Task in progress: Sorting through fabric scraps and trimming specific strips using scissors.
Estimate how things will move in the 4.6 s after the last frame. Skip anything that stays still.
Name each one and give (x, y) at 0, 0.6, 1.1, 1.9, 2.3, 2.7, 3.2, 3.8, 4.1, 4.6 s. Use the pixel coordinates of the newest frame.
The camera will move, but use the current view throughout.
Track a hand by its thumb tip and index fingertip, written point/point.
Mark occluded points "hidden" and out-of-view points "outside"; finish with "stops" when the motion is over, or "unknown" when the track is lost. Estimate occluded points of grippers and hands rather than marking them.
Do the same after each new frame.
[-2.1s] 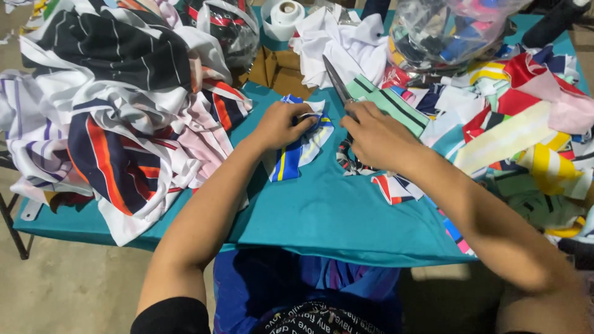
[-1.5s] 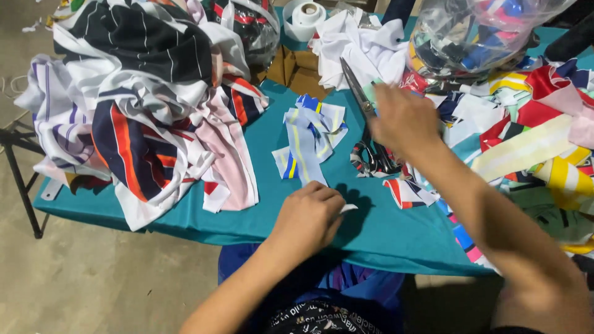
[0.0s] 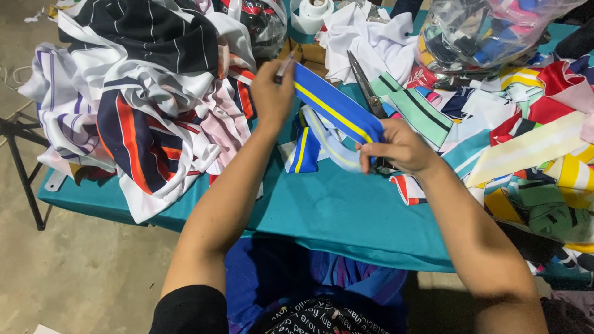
blue fabric strip with yellow stripe: (336, 109) (364, 127) (352, 120) (344, 117) (355, 124) (358, 116) (367, 106) (352, 112) (356, 117) (348, 119)
left hand: (292, 63)/(292, 66) (353, 103)/(356, 83) (332, 98)/(338, 91) (322, 97)/(335, 82) (361, 129)/(376, 94) (340, 104)/(357, 91) (362, 127)/(353, 138) (336, 100)/(344, 86) (347, 111)/(351, 112) (339, 103)/(346, 97)
right hand: (362, 150)/(361, 154) (359, 94)/(352, 99) (355, 127)/(350, 108) (358, 120)/(353, 117) (363, 110)/(356, 101) (362, 121)/(355, 106) (376, 106)/(366, 102) (367, 118)/(356, 109) (359, 122)/(352, 107) (349, 120)/(355, 100)

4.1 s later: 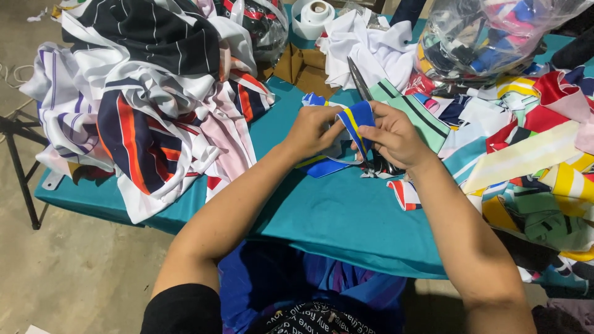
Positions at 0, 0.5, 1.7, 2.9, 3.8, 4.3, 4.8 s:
blue fabric strip with yellow stripe: (355, 123) (348, 125) (358, 131) (349, 131) (345, 121) (338, 117) (337, 109)
blue fabric strip with yellow stripe: (322, 164) (322, 164) (365, 168) (358, 163) (342, 149) stops
left hand: (346, 117)/(351, 118) (339, 109)/(346, 103) (338, 123)/(350, 89) (329, 115)/(334, 108) (340, 111)/(333, 113) (334, 99)/(331, 109) (313, 90)/(315, 103)
right hand: (358, 128)/(351, 113) (348, 126)/(354, 106) (363, 112)/(361, 122) (349, 117)/(351, 115) (363, 125)/(355, 111) (343, 137)/(338, 121) (362, 119)/(357, 112)

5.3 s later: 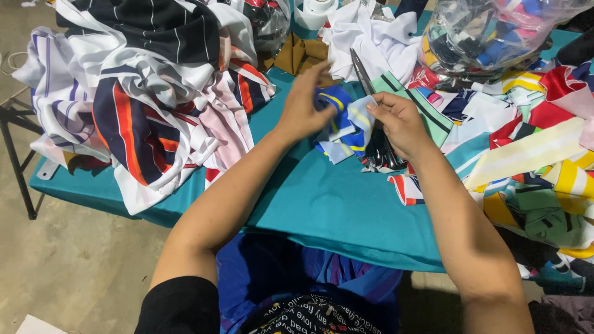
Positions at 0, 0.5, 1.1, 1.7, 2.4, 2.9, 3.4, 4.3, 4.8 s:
blue fabric strip with yellow stripe: (347, 113) (347, 104) (367, 95) (327, 105) (326, 108) (350, 113) (356, 114) (348, 118) (356, 116)
left hand: (332, 107)/(330, 64) (318, 78)/(325, 69) (324, 89)/(329, 75) (282, 55)/(281, 61) (309, 82)/(315, 83) (338, 90)/(341, 83) (347, 120)/(354, 124) (344, 103)/(347, 100) (352, 113)/(354, 110)
right hand: (365, 106)/(360, 106) (358, 121)/(357, 109) (432, 72)/(428, 72) (358, 110)/(357, 106) (354, 113)/(358, 113) (354, 111)/(352, 111) (355, 108)/(354, 105) (359, 106)/(359, 103) (370, 103)/(368, 100)

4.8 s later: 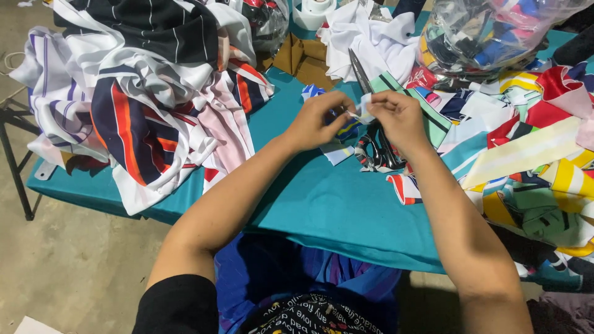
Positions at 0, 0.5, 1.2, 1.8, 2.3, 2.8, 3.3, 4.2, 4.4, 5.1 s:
blue fabric strip with yellow stripe: (355, 116) (347, 119) (345, 122) (381, 92) (342, 79) (385, 83) (346, 95) (334, 110) (335, 134) (377, 123)
left hand: (352, 113)/(354, 110) (352, 111)/(349, 106) (353, 111)/(353, 105) (335, 111)/(336, 106) (284, 72)/(280, 81) (256, 55)/(248, 55) (339, 138)/(345, 90) (334, 124)/(330, 74) (331, 122)/(339, 91) (339, 137)/(319, 152)
right hand: (370, 104)/(367, 100) (354, 117)/(357, 109) (361, 111)/(360, 111) (452, 68)/(447, 63) (404, 80)/(401, 82) (474, 68)/(473, 67) (335, 137)/(330, 135) (363, 135)/(356, 133) (363, 161)/(349, 156) (446, 83)/(438, 80)

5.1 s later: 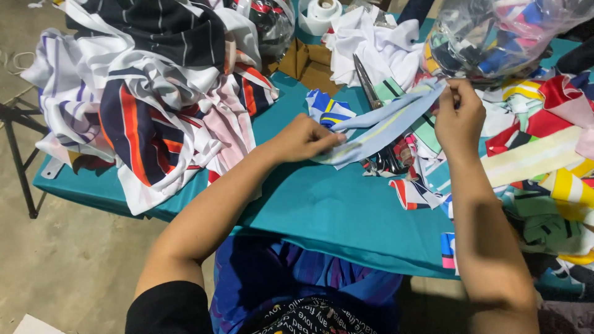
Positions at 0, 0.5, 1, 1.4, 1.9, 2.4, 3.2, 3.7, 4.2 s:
blue fabric strip with yellow stripe: (381, 128) (387, 129) (387, 102) (386, 100) (341, 117) (362, 122) (371, 103) (357, 96) (356, 95)
left hand: (344, 141)/(323, 156) (306, 107)/(312, 102) (283, 102)/(287, 95) (288, 101)/(292, 85) (365, 159)/(368, 131) (366, 130)/(374, 124) (278, 105)/(290, 113) (273, 76)/(270, 86) (269, 76)/(268, 82)
right hand: (449, 90)/(442, 86) (471, 89)/(467, 83) (498, 90)/(498, 78) (485, 92)/(481, 86) (382, 119)/(379, 117) (377, 108)/(372, 109) (478, 84)/(474, 80) (453, 100)/(451, 97) (455, 96)/(448, 96)

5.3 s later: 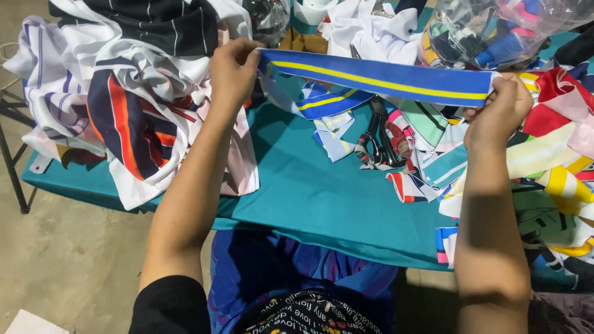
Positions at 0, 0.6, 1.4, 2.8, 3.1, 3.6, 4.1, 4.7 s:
blue fabric strip with yellow stripe: (367, 80) (359, 155) (346, 107) (358, 109) (361, 114) (348, 95) (353, 108) (361, 106)
left hand: (257, 49)/(265, 48) (371, 161)/(385, 161) (336, 94)/(357, 76) (345, 98)/(354, 96) (357, 112)/(362, 107) (330, 66)/(333, 62) (445, 227)/(461, 210) (520, 333)/(522, 313)
right hand: (500, 80)/(492, 86) (408, 123)/(417, 73) (378, 108)/(378, 86) (354, 118)/(359, 88) (354, 116)/(350, 110) (351, 129)/(349, 118) (333, 135)/(334, 119) (333, 132)/(337, 118)

